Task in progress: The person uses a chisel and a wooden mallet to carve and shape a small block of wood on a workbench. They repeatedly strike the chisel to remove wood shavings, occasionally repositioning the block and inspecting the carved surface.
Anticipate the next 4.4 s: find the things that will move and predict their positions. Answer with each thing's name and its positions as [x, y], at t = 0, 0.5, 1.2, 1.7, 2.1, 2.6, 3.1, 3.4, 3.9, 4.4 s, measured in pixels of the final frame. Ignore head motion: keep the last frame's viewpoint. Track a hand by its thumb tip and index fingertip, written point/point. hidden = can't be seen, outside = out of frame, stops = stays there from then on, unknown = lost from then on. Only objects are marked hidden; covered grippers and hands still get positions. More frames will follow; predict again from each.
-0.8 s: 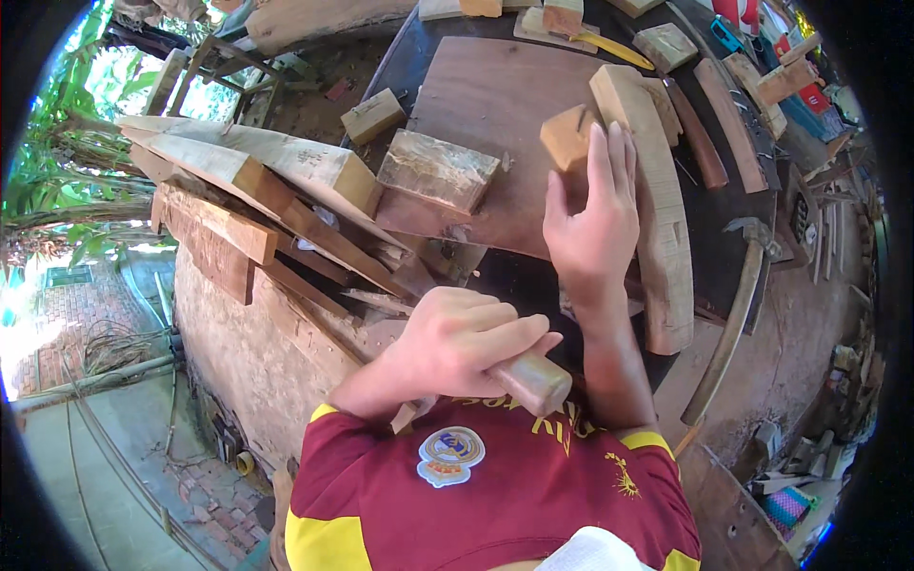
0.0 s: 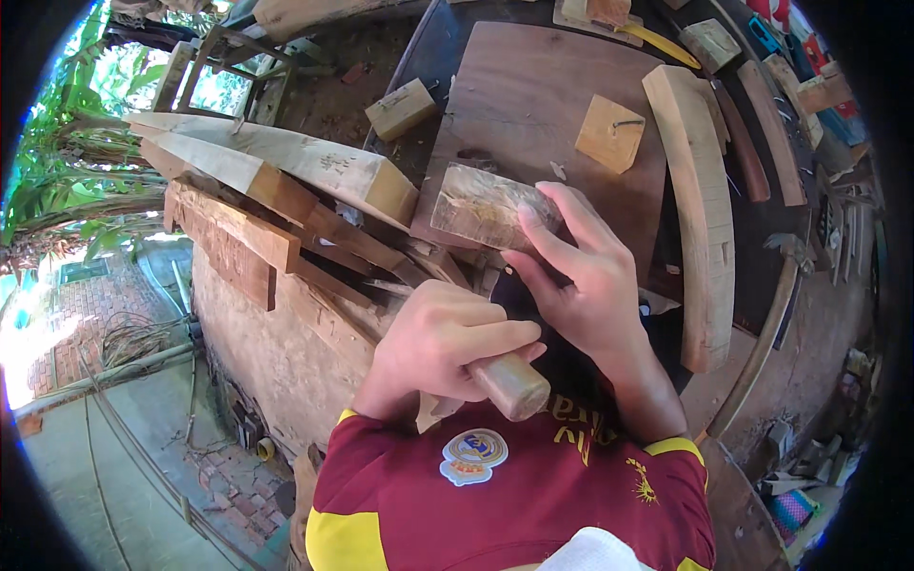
chisel with wooden handle: [500, 377] [544, 413] [664, 369] [701, 303] [734, 284] [707, 248] [513, 266] [502, 232] [496, 269] [456, 251]
long wooden club mallet: [701, 207] [701, 207] [695, 191] [814, 363] [813, 297] [791, 252] [760, 299] [739, 287] [728, 284] [714, 285]
rough rectangular wood block: [493, 208] [461, 205] [465, 207] [465, 207] [465, 207] [465, 207] [465, 207] [471, 184] [492, 187] [472, 176]
left hand: [526, 354]/[530, 336] [566, 386]/[575, 369] [681, 330]/[660, 324] [679, 294]/[669, 275] [685, 282]/[675, 261] [667, 260]/[655, 240] [525, 283]/[500, 284] [510, 241]/[477, 231] [474, 270]/[493, 237] [468, 247]/[448, 216]
right hand: [517, 257]/[527, 216] [485, 258]/[497, 210] [678, 253]/[733, 200] [801, 350]/[850, 339] [746, 337]/[819, 360] [716, 306]/[790, 308] [694, 325]/[758, 318] [670, 327]/[732, 314] [659, 329]/[715, 314] [657, 327]/[709, 310]

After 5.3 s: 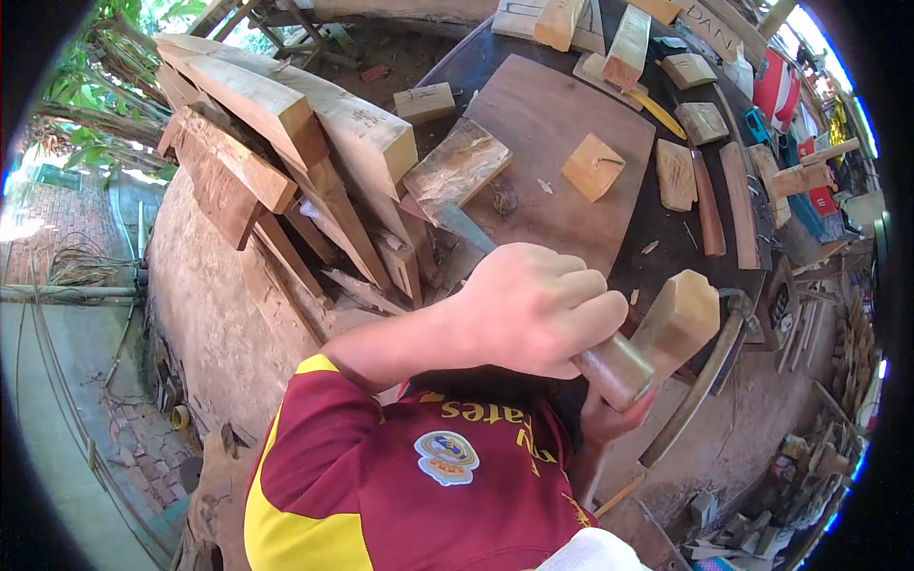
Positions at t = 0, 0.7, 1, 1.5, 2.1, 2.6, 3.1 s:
chisel with wooden handle: [607, 361] [620, 288] [628, 250] [515, 233] [447, 257] [600, 313] [715, 323]
long wooden club mallet: [668, 333] [689, 349] [748, 379] [708, 364] [678, 348] [680, 347] [669, 375]
rough rectangular wood block: [457, 170] [457, 170] [457, 170] [457, 170] [451, 183] [448, 191] [448, 176]
left hand: [614, 317]/[575, 326] [600, 276]/[590, 246] [619, 254]/[601, 217] [500, 241]/[490, 218] [440, 259]/[435, 245] [581, 313]/[584, 290] [669, 323]/[686, 284]
right hand: [597, 370]/[652, 360] [615, 367]/[670, 371] [683, 360]/[741, 376] [636, 364]/[702, 371] [603, 366]/[661, 361] [603, 367]/[665, 365] [605, 377]/[667, 380]

